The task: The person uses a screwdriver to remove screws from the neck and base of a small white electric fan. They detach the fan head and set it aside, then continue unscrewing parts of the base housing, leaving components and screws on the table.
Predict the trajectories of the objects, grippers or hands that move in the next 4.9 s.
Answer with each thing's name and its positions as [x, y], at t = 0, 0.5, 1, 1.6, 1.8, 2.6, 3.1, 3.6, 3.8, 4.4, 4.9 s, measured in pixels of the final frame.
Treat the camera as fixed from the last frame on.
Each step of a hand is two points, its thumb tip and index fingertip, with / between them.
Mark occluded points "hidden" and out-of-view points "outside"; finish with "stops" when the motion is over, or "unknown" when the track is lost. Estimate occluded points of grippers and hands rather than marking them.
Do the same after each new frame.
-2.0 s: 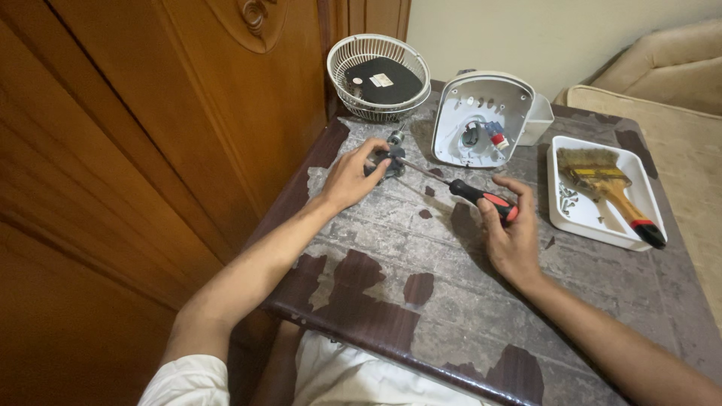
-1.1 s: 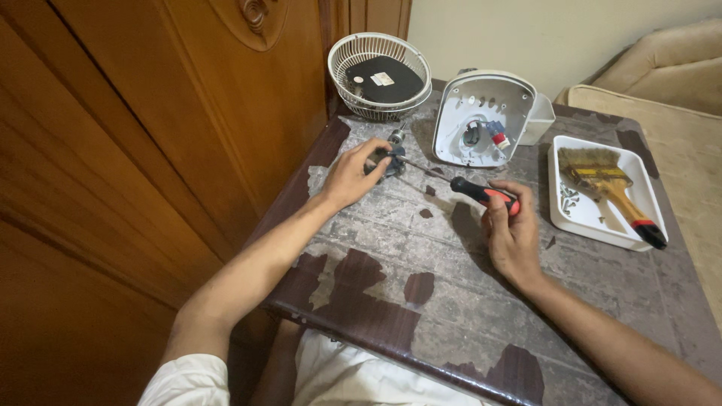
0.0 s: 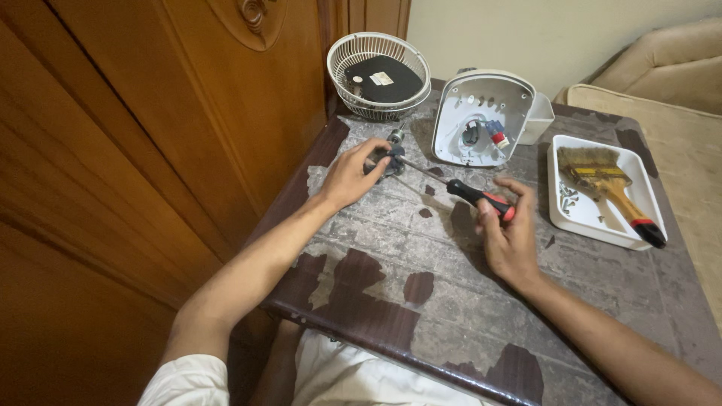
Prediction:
right hand: [481, 204]/[500, 179] [483, 202]/[500, 177] [480, 206]/[505, 177] [485, 205]/[500, 178] [488, 203]/[497, 180] [482, 206]/[491, 186] [483, 206]/[490, 190] stops

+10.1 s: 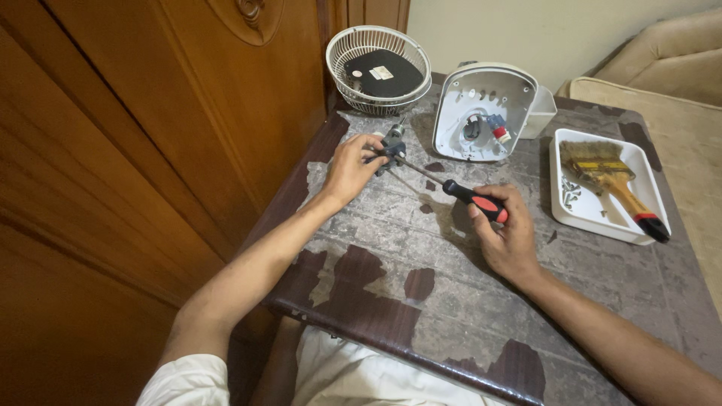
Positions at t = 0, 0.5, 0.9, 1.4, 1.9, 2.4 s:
right hand: [472, 210]/[481, 194] [470, 208]/[477, 191] [461, 211]/[477, 182] [462, 213]/[484, 179] stops

